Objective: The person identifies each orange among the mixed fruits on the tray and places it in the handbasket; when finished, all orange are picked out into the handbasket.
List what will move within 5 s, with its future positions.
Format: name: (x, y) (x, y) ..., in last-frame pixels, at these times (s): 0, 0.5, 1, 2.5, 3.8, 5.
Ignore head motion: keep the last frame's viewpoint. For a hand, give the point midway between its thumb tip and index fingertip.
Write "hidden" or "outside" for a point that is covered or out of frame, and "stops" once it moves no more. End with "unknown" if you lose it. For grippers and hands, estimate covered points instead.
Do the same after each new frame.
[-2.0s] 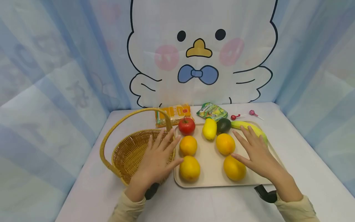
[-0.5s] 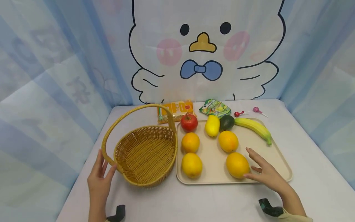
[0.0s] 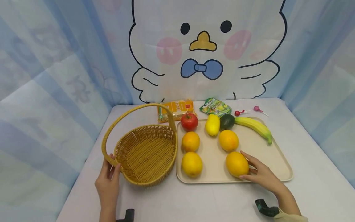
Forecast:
large orange: (237, 165) (236, 165) (236, 165) (237, 160) (226, 154) (210, 147)
right hand: (239, 162) (238, 162) (237, 162) (238, 159) (227, 153) (211, 146)

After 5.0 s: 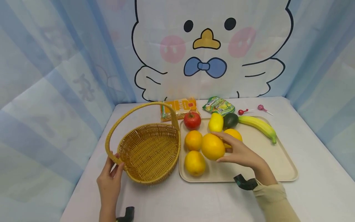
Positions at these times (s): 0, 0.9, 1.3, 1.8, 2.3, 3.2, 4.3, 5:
large orange: (213, 147) (198, 144) (188, 146) (179, 148) (172, 148) (159, 153) (149, 161) (150, 169)
right hand: (214, 146) (199, 144) (189, 144) (179, 146) (173, 147) (160, 151) (150, 159) (152, 166)

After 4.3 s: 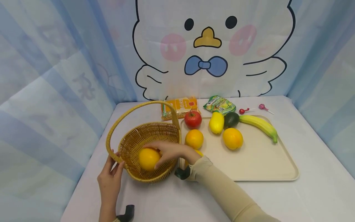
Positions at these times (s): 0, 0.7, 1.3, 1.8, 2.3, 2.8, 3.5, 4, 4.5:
large orange: (149, 160) (150, 167) (152, 168) (153, 167) (154, 166) (159, 162) stops
right hand: (150, 157) (152, 165) (152, 165) (150, 163) (150, 161) (152, 158) (153, 155) (156, 152) (166, 144)

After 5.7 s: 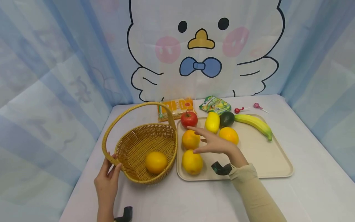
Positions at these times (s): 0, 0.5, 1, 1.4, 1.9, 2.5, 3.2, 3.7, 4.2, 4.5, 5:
right hand: (191, 139) (194, 142) (195, 151) (193, 157) (191, 158) (191, 159) (192, 159) (192, 159) (192, 159) (192, 159) (195, 154)

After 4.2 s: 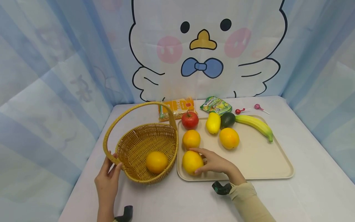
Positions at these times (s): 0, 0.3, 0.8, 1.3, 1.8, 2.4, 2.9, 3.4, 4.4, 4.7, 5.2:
large orange: (193, 163) (193, 162) (195, 157) (197, 151) (197, 148) (196, 145) (193, 144) (188, 144) (177, 141) (176, 141) (173, 140)
right hand: (192, 159) (193, 159) (196, 155) (197, 148) (196, 145) (196, 143) (192, 142) (187, 142) (177, 139) (177, 138) (173, 138)

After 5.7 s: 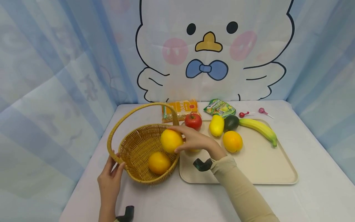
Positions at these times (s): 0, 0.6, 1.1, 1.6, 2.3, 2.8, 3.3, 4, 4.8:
large orange: (172, 141) (168, 142) (167, 143) (166, 144) (167, 150) stops
right hand: (172, 139) (168, 140) (167, 140) (165, 141) (166, 148) (165, 151) (164, 151) (163, 148) (164, 147)

